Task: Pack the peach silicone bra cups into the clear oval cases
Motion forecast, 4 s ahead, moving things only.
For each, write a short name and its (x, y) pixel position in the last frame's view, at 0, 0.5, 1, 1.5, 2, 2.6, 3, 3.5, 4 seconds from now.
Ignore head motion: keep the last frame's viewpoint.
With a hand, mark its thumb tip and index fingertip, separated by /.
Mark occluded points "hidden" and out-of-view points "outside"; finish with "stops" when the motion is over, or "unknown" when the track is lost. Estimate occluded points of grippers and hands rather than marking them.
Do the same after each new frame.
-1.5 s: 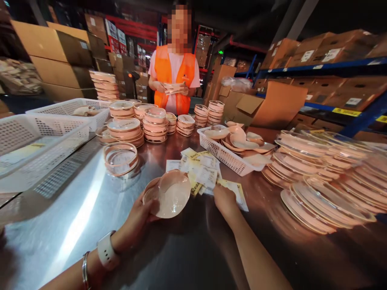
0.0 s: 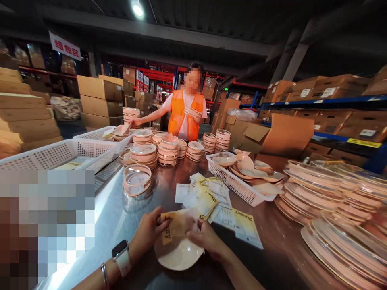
peach silicone bra cups: (178, 246) (168, 216) (181, 212) (176, 210) (183, 206) (191, 202) (183, 213) (179, 220) (180, 216)
white and yellow sachet: (177, 225) (184, 210) (177, 225) (180, 225) (187, 215) (194, 204) hidden hidden hidden
clear oval case: (137, 180) (137, 180) (137, 180) (137, 180) (135, 180) (157, 207) (160, 210) (170, 221) (177, 219)
left hand: (171, 218)/(166, 219) (170, 220)/(178, 221) (170, 213)/(176, 210) (173, 222)/(167, 206) (142, 189)/(139, 184) (158, 207)/(160, 210) (155, 214)/(159, 196) (170, 226)/(180, 214) (164, 209)/(160, 196)
right hand: (188, 233)/(184, 226) (193, 214)/(187, 218) (189, 227)/(180, 217) (184, 226)/(182, 219) unknown

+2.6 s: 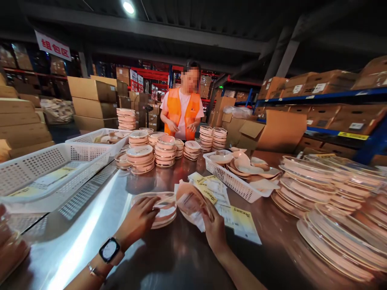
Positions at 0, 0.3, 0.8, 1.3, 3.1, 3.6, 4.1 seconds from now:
peach silicone bra cups: (190, 203) (181, 214) (178, 221) (179, 217) (165, 213) (168, 233) (152, 214)
clear oval case: (155, 209) (159, 213) (169, 223) (176, 221) (163, 218) (165, 236) (151, 216)
left hand: (156, 210)/(158, 212) (154, 216)/(157, 198) (169, 228)/(178, 215) (163, 212)/(158, 199) (146, 205)/(163, 208) (155, 209)/(166, 213) (133, 201)/(151, 199)
right hand: (202, 211)/(199, 198) (197, 225)/(190, 214) (191, 220)/(184, 214) (189, 233)/(179, 216) outside/(146, 254) (185, 222)/(179, 220) (170, 249)/(168, 254)

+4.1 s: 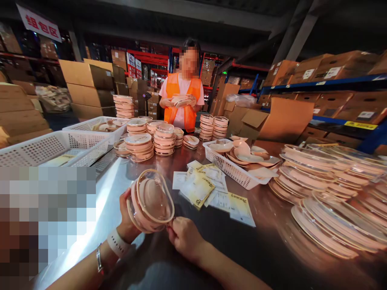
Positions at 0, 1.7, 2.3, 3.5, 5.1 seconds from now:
peach silicone bra cups: (151, 199) hidden (37, 248) hidden hidden
clear oval case: (151, 201) hidden (46, 244) stops
clear oval case: (138, 142) (138, 142) (138, 142) (138, 142) (157, 249)
right hand: (168, 230)/(167, 234) (178, 211)/(176, 214) (178, 215)/(174, 218) (176, 232)/(169, 230) (179, 230)/(183, 236)

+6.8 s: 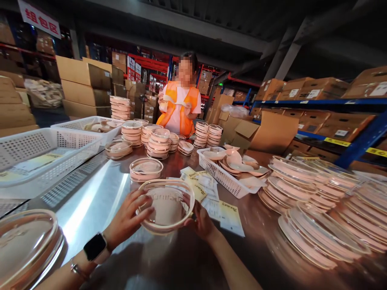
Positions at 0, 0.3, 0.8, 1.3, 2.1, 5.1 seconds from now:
clear oval case: (165, 205) (168, 206) (156, 195) (130, 193) (130, 193) (225, 201)
peach silicone bra cups: (166, 207) (169, 205) (177, 204) (167, 215) (168, 209) (225, 202)
white and yellow sachet: hidden hidden hidden hidden (159, 221) (176, 228)
left hand: (144, 211)/(154, 210) (140, 210)/(156, 208) (134, 198)/(143, 197) (146, 210)/(163, 200) (154, 205)/(155, 201) unknown
right hand: (181, 222)/(180, 198) (185, 210)/(183, 194) (194, 212)/(189, 209) (189, 220)/(186, 221) (177, 214)/(175, 211) (236, 219)/(240, 195)

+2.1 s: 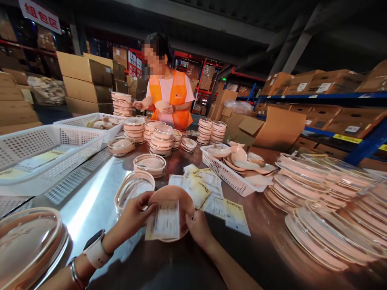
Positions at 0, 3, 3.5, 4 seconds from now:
clear oval case: (134, 192) (231, 200) (377, 221) hidden
peach silicone bra cups: (172, 208) (231, 201) (371, 221) hidden
white and yellow sachet: (163, 220) (181, 227) stops
right hand: (182, 212)/(179, 210) (243, 219)/(248, 195) outside (229, 205)/(224, 191)

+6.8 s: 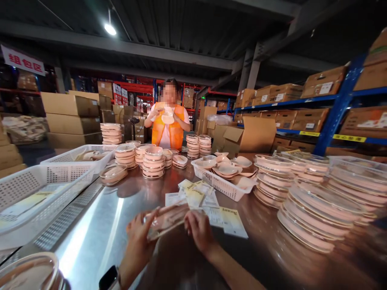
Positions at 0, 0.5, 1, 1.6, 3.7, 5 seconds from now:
clear oval case: (167, 221) (161, 227) (157, 215) (135, 195) (135, 195) (132, 199)
peach silicone bra cups: (167, 221) (163, 227) (174, 213) (175, 225) (124, 246) hidden
left hand: (154, 228)/(160, 210) (143, 211)/(149, 210) (139, 203)/(143, 206) (157, 234)/(163, 214) (145, 222)/(146, 219) (133, 210)/(135, 204)
right hand: (186, 213)/(185, 227) (181, 226)/(175, 221) (187, 208)/(185, 211) (190, 207)/(183, 208) (178, 226)/(173, 230) unknown

